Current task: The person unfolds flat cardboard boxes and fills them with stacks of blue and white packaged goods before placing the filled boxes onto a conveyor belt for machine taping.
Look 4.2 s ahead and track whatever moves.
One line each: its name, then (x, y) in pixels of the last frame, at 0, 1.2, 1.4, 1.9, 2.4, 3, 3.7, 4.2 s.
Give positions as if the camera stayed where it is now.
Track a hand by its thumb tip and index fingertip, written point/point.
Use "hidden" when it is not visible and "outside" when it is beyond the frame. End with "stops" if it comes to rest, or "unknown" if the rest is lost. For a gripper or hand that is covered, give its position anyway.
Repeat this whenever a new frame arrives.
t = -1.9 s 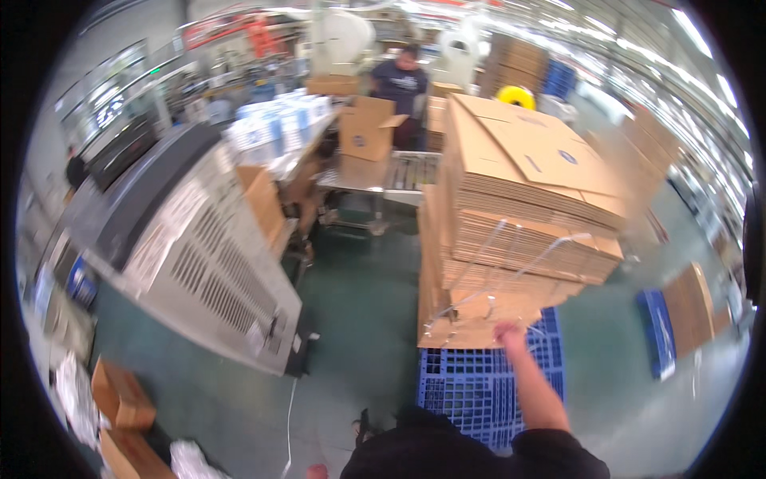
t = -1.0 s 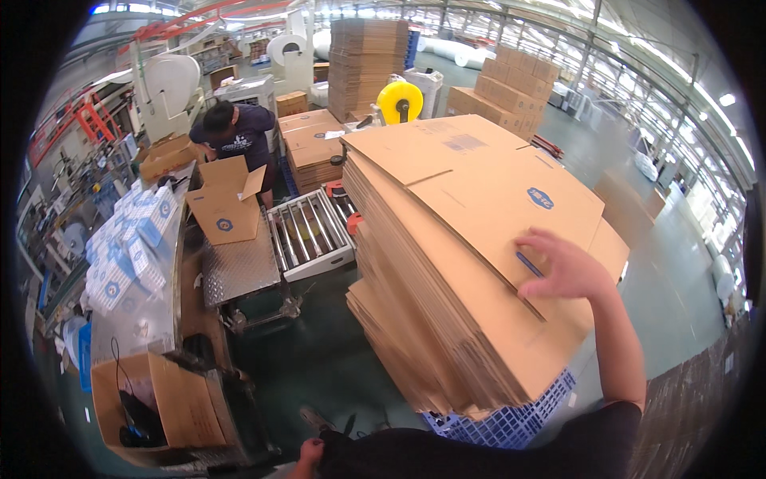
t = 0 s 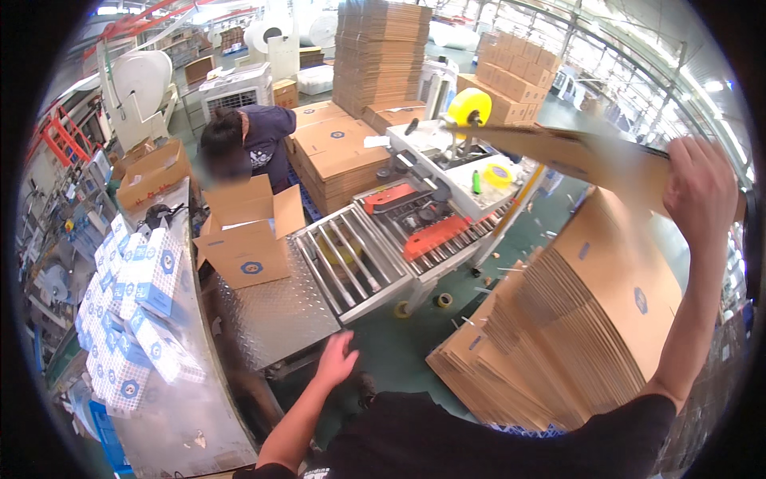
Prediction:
brown cardboard box: (592, 162) (292, 261) (314, 259) (308, 261) (276, 263) (301, 305) (249, 313) (276, 298)
left hand: (355, 356)/(349, 338) (240, 301)/(235, 294) (259, 303)/(260, 287) (249, 292)/(255, 279) (227, 297)/(220, 286) (303, 315)/(311, 292) (219, 302)/(205, 293) (213, 310)/(210, 305)
right hand: (677, 164)/(678, 161) (319, 221)/(321, 217) (342, 239)/(363, 237) (334, 247)/(359, 236) (336, 248)/(323, 222) (352, 333)/(333, 323) (304, 309)/(306, 303) (348, 278)/(347, 279)

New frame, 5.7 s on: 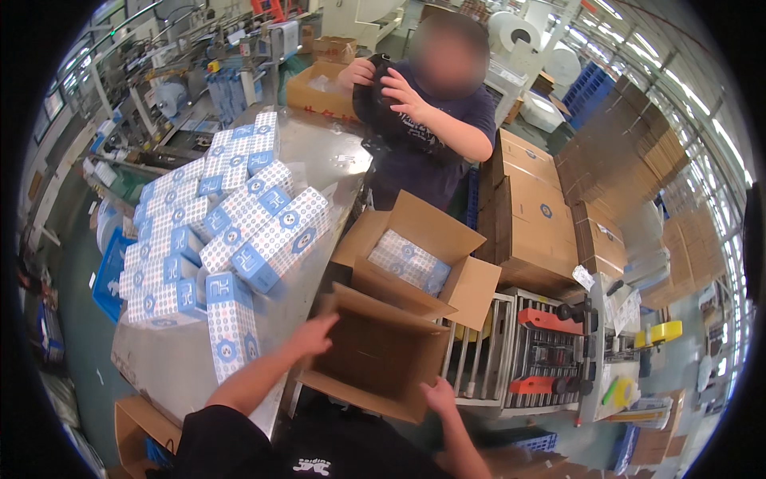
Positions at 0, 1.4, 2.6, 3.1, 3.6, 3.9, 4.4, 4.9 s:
blue and white tissue pack: (283, 239) (471, 287) (481, 437) (462, 448) (376, 362) (361, 377) (363, 358) hidden
blue and white tissue pack: (232, 329) (236, 334) (384, 370) (366, 378) (363, 380) (361, 381) stops
blue and white tissue pack: (245, 230) (245, 230) (245, 230) (245, 230) (245, 230) (260, 228) (276, 261) (391, 363)
left hand: (332, 340)/(341, 313) (251, 338)/(226, 301) (345, 301)/(378, 300) (336, 378)/(352, 370) (352, 389)/(361, 380) (270, 250)/(261, 222) (271, 277)/(251, 241) (346, 374)/(351, 325)
right hand: (424, 386)/(429, 381) (458, 335)/(498, 306) (513, 403)/(530, 379) (501, 424)/(508, 408) (402, 375)/(410, 347) (379, 389)/(386, 357) (360, 370)/(379, 338) (442, 356)/(426, 333)

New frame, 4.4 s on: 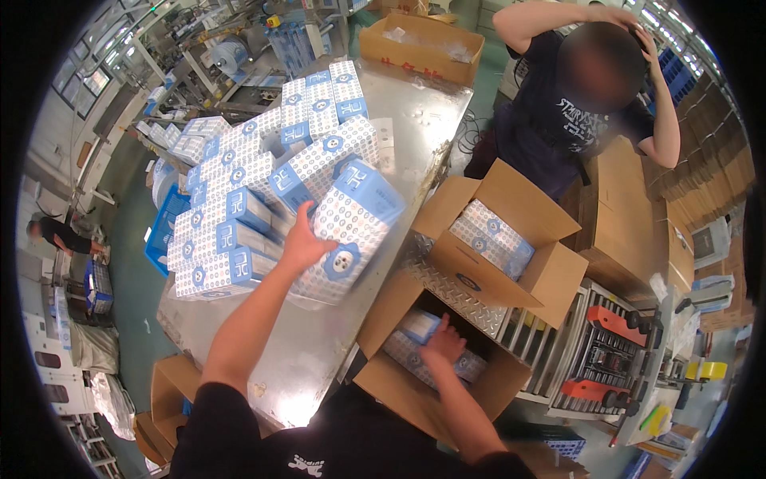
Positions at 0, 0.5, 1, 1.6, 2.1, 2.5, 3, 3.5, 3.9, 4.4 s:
blue and white tissue pack: (347, 230) (478, 387) (456, 329) (461, 338) (456, 335) stops
clear plastic adhesive hooks: hidden hidden hidden hidden hidden hidden hidden (199, 420) (390, 340) (436, 374)
left hand: (338, 244)/(317, 201) (417, 373)/(433, 318) (406, 415)/(413, 393) (246, 393)/(234, 381) (236, 458)/(241, 460) (248, 417)/(249, 418) (258, 414)/(259, 415) (206, 413)/(200, 407) (394, 359)/(398, 330) (438, 386)/(453, 338)
right hand: (423, 348)/(449, 316) (528, 369)/(516, 338) (460, 340)/(477, 318) (436, 326)/(432, 315) (461, 348)/(460, 344) (443, 342)/(441, 338) (442, 356)/(440, 353) (417, 348)/(418, 343) (406, 354)/(409, 332) (492, 374)/(491, 372)

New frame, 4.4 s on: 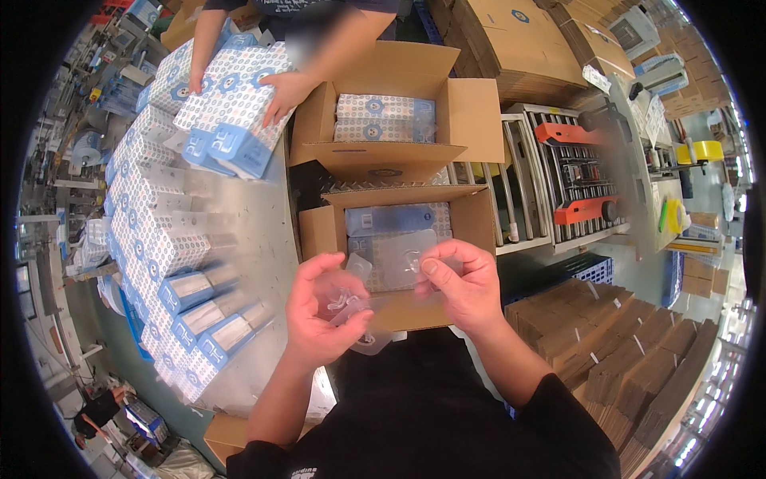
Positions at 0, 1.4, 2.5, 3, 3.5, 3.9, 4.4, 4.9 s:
blue and white tissue pack: (209, 357) (210, 359) (384, 206) (406, 289) (414, 286) stops
blue and white tissue pack: (189, 332) (189, 332) (202, 304) (268, 332) (407, 245) (409, 232) hidden hidden
blue and white tissue pack: (174, 302) (174, 302) (174, 302) (174, 302) (174, 302) (210, 337) (371, 276) (418, 228)
left hand: (370, 314)/(340, 255) (249, 450)/(243, 446) (207, 344)/(160, 316) (258, 379)/(183, 329) (215, 312)/(175, 285) (224, 339)/(210, 312) (301, 386)/(226, 317) (375, 267)/(362, 212)
right hand: (425, 264)/(423, 262) (239, 361)/(211, 354) (431, 193)/(403, 192) (425, 276)/(411, 241) (438, 259)/(416, 229) (430, 256)/(424, 218) (423, 251)/(415, 218) (461, 251)/(482, 211)

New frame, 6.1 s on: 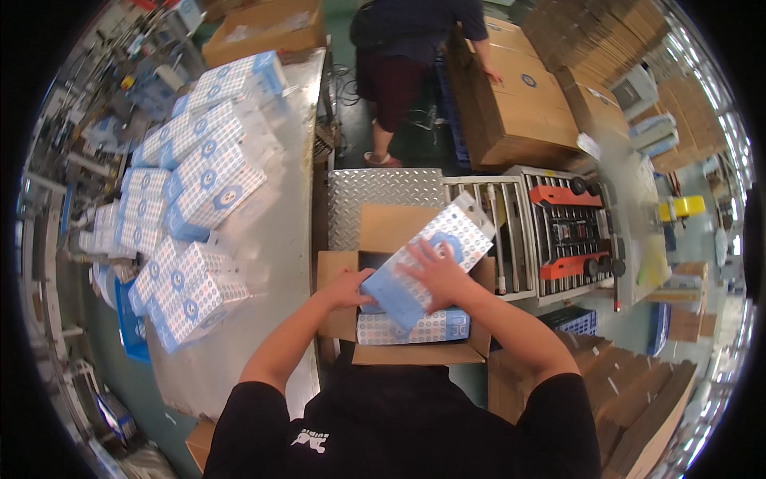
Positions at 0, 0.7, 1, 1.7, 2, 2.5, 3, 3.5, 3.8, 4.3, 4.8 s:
brown cardboard box: (407, 293) (407, 293) (407, 293) (407, 293) (407, 293) (407, 293) (407, 293) (407, 293) (427, 303) (437, 303) (471, 278)
blue and white tissue pack: (429, 261) (414, 267) (401, 252) (425, 280) (431, 271) (407, 283) (418, 267) (423, 281) (423, 281) hidden hidden
left hand: (376, 303)/(379, 272) (363, 260)/(362, 253) (345, 232)/(345, 229) (365, 250)/(377, 255) (376, 281)/(372, 267) (391, 321)/(401, 290) (355, 299)/(344, 272) (340, 317)/(338, 297) (389, 335)/(408, 308) (381, 314)/(393, 292) (395, 285)/(378, 274)
right hand: (427, 311)/(400, 266) (418, 306)/(392, 261) (403, 287)/(388, 236) (426, 288)/(421, 260) (434, 290)/(439, 246) (441, 288)/(433, 255) (430, 270)/(423, 248) (472, 289)/(483, 273) (437, 369)/(436, 330) (446, 316)/(489, 297) (497, 245)/(493, 247)

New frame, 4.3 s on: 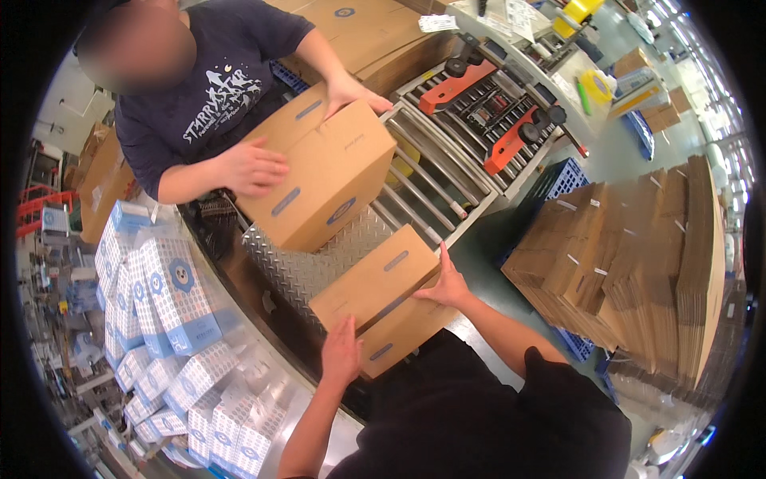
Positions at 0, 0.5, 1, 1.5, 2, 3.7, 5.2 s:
brown cardboard box: (385, 302) (405, 251) (464, 121) (509, 110) (509, 110) hidden hidden
brown cardboard box: (711, 263) (711, 263) (711, 263) (711, 263) (717, 294) (428, 288) (403, 282)
left hand: (354, 341)/(346, 316) (354, 300)/(335, 299) (405, 150)/(388, 150) (425, 251)/(421, 250) (386, 329)/(381, 326) (352, 371)/(347, 369) (360, 358)/(355, 364)
right hand: (416, 294)/(446, 243) (414, 192)/(414, 195) (451, 106)/(457, 90) (506, 208)/(508, 189) (702, 296)/(703, 292) (500, 230)/(511, 208) (507, 250)/(487, 200)

